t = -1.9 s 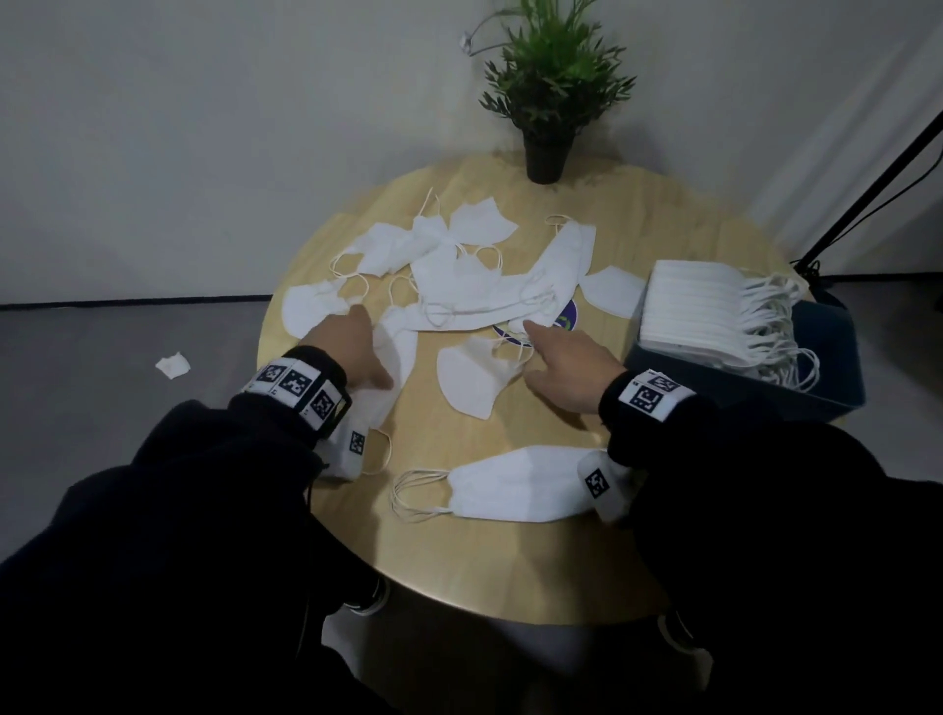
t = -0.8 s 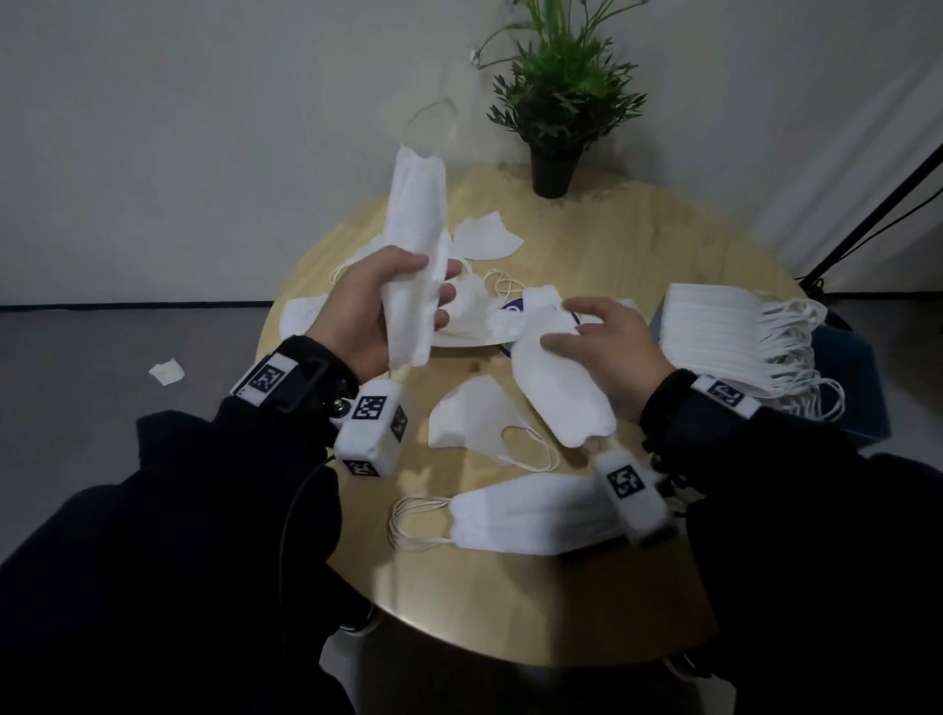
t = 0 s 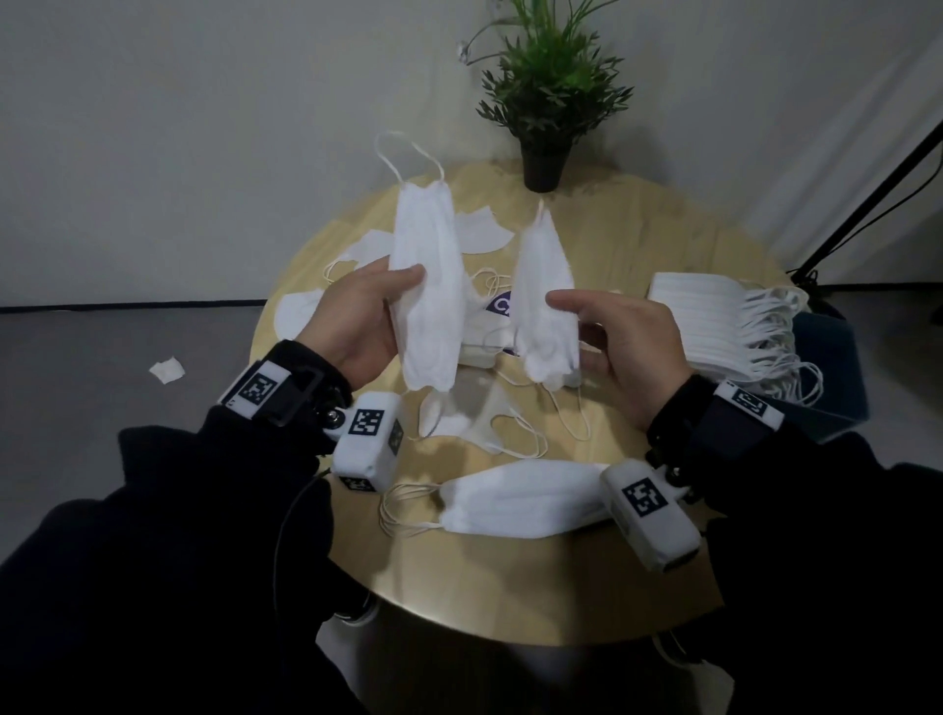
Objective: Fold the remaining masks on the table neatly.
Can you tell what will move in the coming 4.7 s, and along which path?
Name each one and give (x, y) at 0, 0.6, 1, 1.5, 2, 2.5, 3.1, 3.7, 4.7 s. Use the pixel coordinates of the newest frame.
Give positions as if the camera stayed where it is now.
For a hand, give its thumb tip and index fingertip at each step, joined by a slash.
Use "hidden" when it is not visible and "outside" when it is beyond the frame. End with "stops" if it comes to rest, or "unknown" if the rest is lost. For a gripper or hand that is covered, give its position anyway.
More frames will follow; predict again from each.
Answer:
long white face mask: (429, 284) (475, 347) (501, 370) (443, 384) (450, 411) (442, 414) (457, 421) (542, 431) (537, 496)
long white face mask: (544, 299) (552, 296) (581, 303) (476, 357) (479, 369) (467, 378) hidden hidden hidden
left hand: (421, 275)/(437, 265) (475, 334)/(489, 326) (510, 375)/(505, 363) (441, 377)/(449, 373) (452, 417)/(449, 398) (442, 428)/(434, 408) (449, 421)/(436, 422) (444, 444)/(435, 425) (434, 491)/(423, 452)
right hand: (565, 309)/(554, 305) (554, 325)/(545, 306) (525, 362)/(515, 346) (567, 322)/(567, 340) (513, 363)/(543, 392) (558, 330)/(563, 352) (526, 403)/(545, 411) (680, 366)/(697, 383) (610, 467)/(618, 432)

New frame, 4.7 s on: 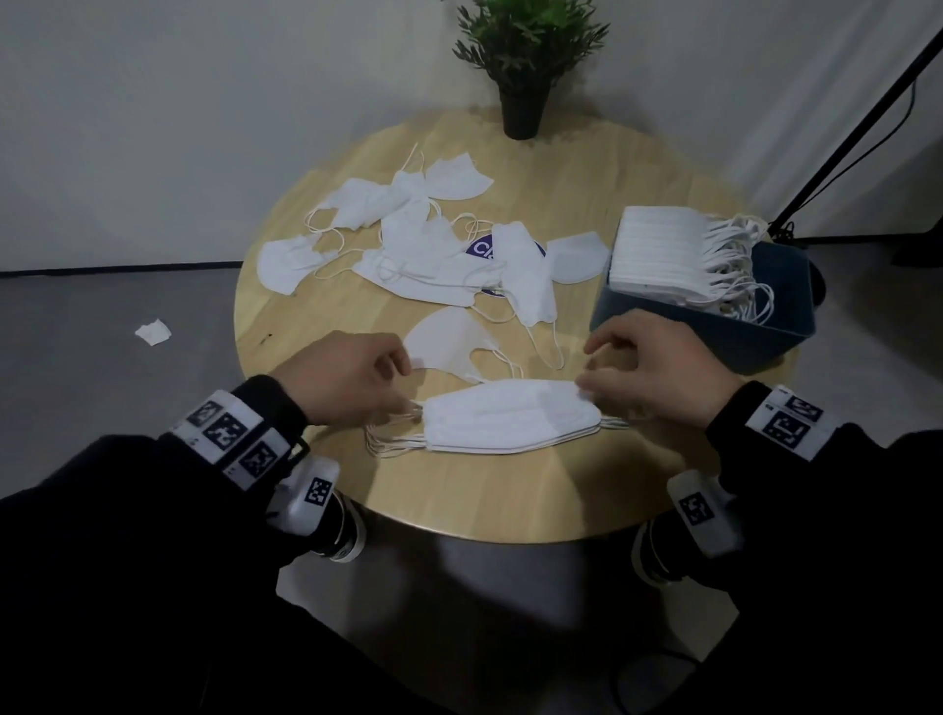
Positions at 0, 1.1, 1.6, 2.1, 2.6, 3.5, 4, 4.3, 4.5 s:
long white face mask: (432, 268) (445, 268) (441, 281) (422, 175) (461, 289) (460, 292) (475, 222) (470, 273) (448, 305)
long white face mask: (523, 273) (518, 258) (517, 267) (534, 242) (534, 271) (527, 258) (544, 240) (528, 263) hidden
long white face mask: (415, 288) (415, 288) (419, 288) (388, 224) (429, 268) stops
left hand: (415, 411)/(405, 377) (405, 276)/(436, 254) (417, 295)/(426, 280) (386, 177)/(389, 181) (414, 251)/(405, 245) (459, 309)/(436, 250) (472, 231)/(477, 217) (479, 267)/(470, 266) (451, 297)/(460, 271)
right hand: (578, 384)/(587, 354) (513, 293)/(526, 276) (534, 307)/(532, 272) (529, 262)/(524, 249) (541, 258)/(531, 252) (533, 263)/(530, 253) (513, 273)/(515, 264) (500, 271)/(492, 261) (544, 236)/(537, 254)

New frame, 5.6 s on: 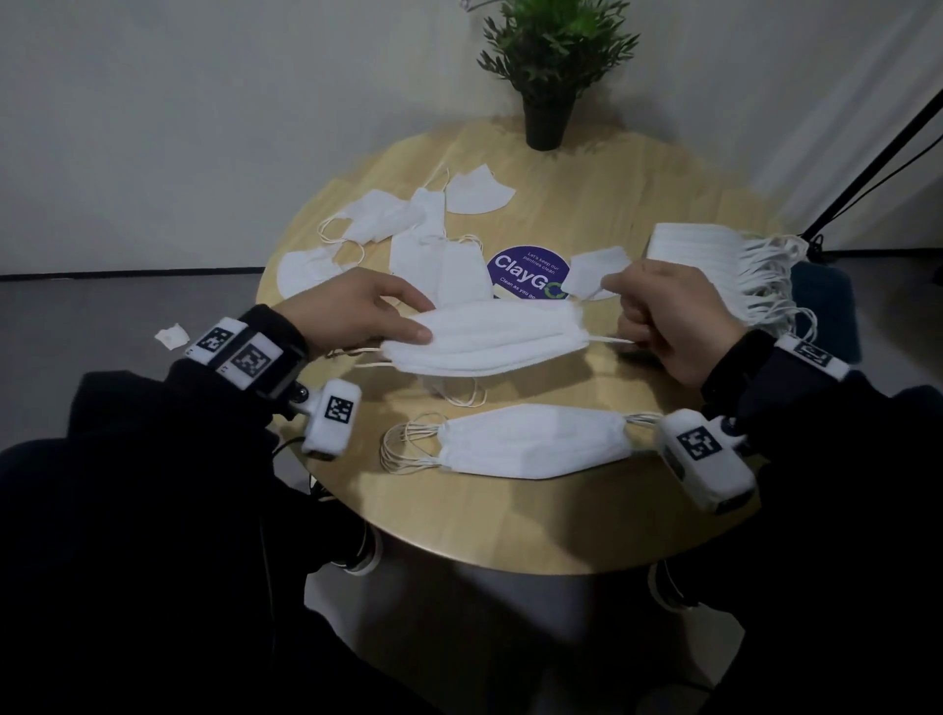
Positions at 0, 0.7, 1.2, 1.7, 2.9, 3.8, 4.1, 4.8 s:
long white face mask: (486, 338) (540, 430) (541, 439) hidden hidden hidden hidden hidden
long white face mask: (463, 274) (463, 274) (463, 274) (463, 274) (470, 284) (550, 256) (554, 257) (549, 268)
long white face mask: (423, 221) (423, 221) (423, 221) (423, 221) (423, 221) (426, 225) (459, 207) (471, 242)
left hand: (428, 337)/(428, 318) (407, 420)/(404, 399) (448, 435)/(435, 406) (490, 475)/(501, 434) (466, 316)/(449, 247) (425, 267)/(403, 259) (445, 218)/(428, 215) (450, 227)/(438, 214)
right hand: (605, 283)/(644, 293) (677, 405)/(670, 394) (608, 427)/(614, 380) (577, 465)/(544, 391) (520, 317)/(521, 309) (553, 259)/(542, 259) (553, 273)/(544, 261) (556, 280)/(544, 258)

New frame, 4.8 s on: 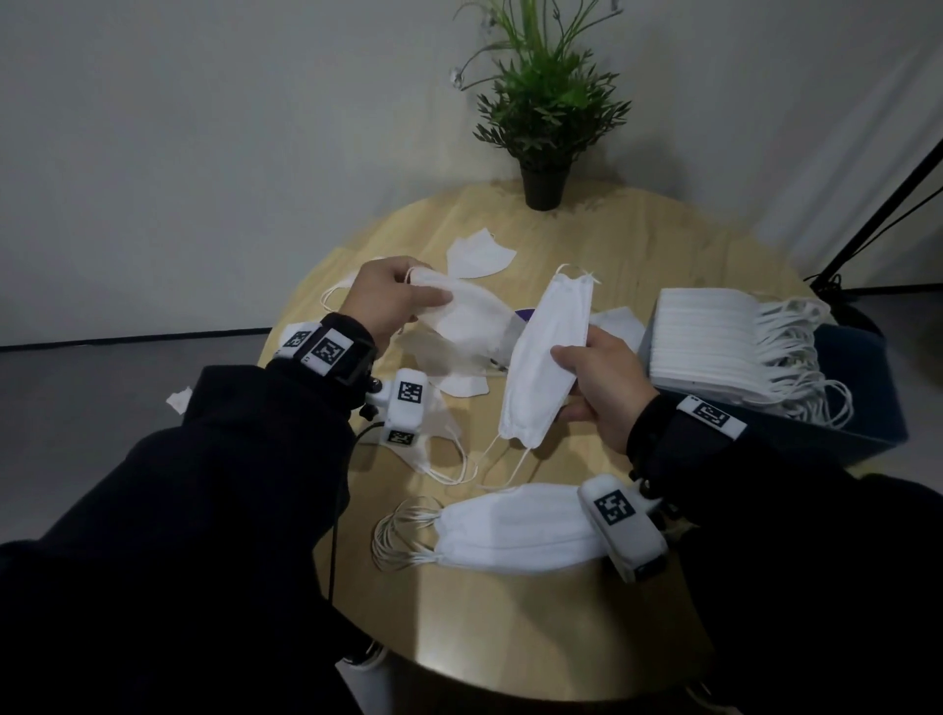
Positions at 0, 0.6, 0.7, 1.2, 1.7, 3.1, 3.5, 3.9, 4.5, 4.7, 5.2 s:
stack of white folded masks: (526, 529) (526, 529) (526, 529) (526, 529) (526, 529) (526, 529) (526, 529) (526, 529) (535, 525) (542, 519) (539, 515)
long white face mask: (545, 360) (566, 356) (565, 351) (540, 353) (543, 406) hidden hidden hidden hidden hidden hidden
long white face mask: (469, 317) (477, 388) (481, 395) (431, 281) (480, 327) (461, 414) (525, 432) (527, 538) (534, 544) hidden hidden
left hand: (447, 301)/(434, 289) (434, 355)/(459, 361) (468, 383)/(491, 361) (430, 282)/(433, 283) (441, 305)/(441, 308) (447, 391)/(410, 403) (415, 396)/(399, 422) (379, 529)/(371, 507) (476, 551)/(459, 484) (497, 589)/(510, 523) (491, 570)/(531, 465)
right hand: (559, 352)/(546, 329) (580, 356)/(564, 326) (579, 350)/(565, 323) (546, 354)/(549, 330) (534, 372)/(527, 381) (552, 388)/(566, 409) (712, 358)/(750, 379) (685, 500)/(682, 495) (596, 527)/(587, 448) (587, 578)/(540, 460) (597, 561)/(559, 485)

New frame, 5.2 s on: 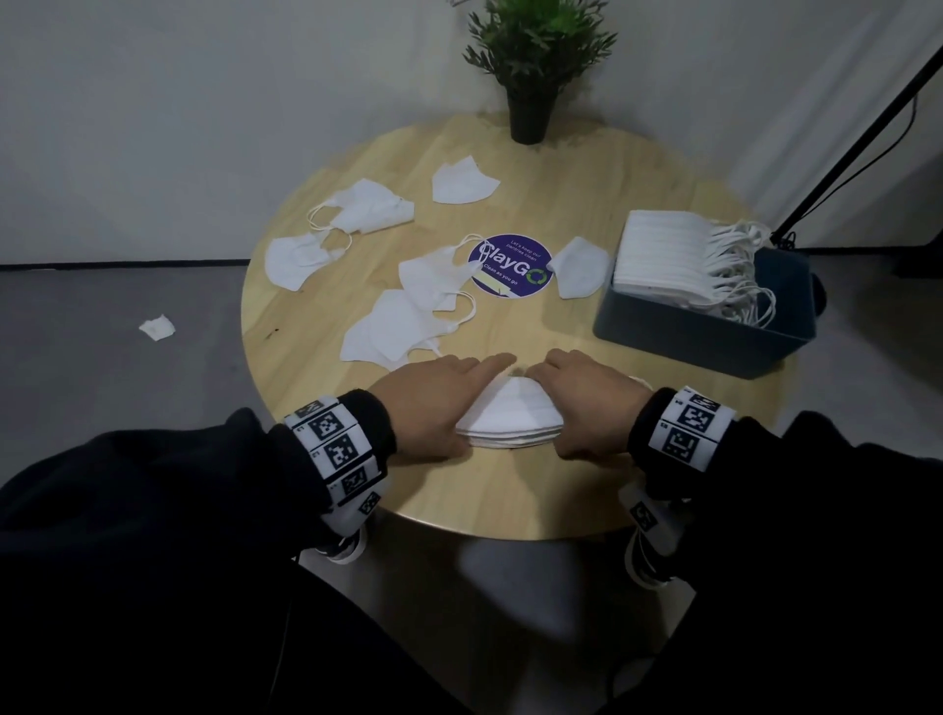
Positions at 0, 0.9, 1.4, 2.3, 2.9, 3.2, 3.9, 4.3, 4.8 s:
stack of white folded masks: (510, 411) (517, 382) (529, 377) (533, 333) (505, 345) (515, 378) (543, 404) stops
left hand: (468, 445)/(506, 360) (499, 414)/(487, 357) (508, 403)/(489, 373) (423, 326)/(432, 331) (349, 311)/(362, 285) (396, 382)/(376, 386) (438, 388)/(435, 401) (516, 459)/(527, 387) (502, 446)/(510, 401)
right hand: (558, 441)/(529, 383) (536, 403)/(538, 372) (558, 406)/(560, 380) (644, 311)/(679, 298) (653, 350)/(654, 338) (655, 381)/(644, 377) (660, 379)/(653, 378) (569, 451)/(539, 361) (544, 437)/(550, 361)

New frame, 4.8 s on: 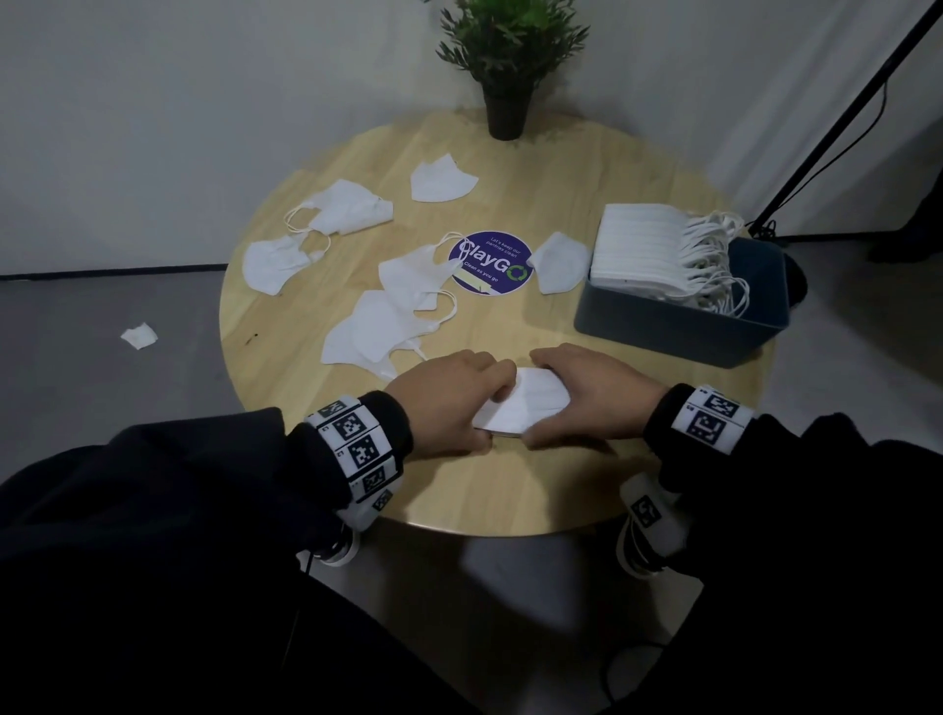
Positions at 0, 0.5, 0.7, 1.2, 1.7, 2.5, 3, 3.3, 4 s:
stack of white folded masks: (522, 401) (520, 392) (518, 379) (522, 379) (456, 377) (467, 267) (499, 289) (524, 302) (644, 241)
left hand: (486, 443)/(492, 398) (508, 434)/(511, 343) (494, 407)/(497, 361) (501, 411)/(484, 385) (451, 397)/(457, 384) (484, 280)/(476, 267) (507, 326)/(505, 307) (528, 329)/(539, 319) (457, 288)/(465, 293)
right hand: (526, 432)/(532, 357) (547, 415)/(552, 373) (527, 415)/(532, 363) (533, 400)/(545, 383) (632, 275)/(658, 283) (542, 268)/(516, 252) (602, 180)/(521, 202) (526, 242)/(503, 233) (670, 195)/(681, 193)

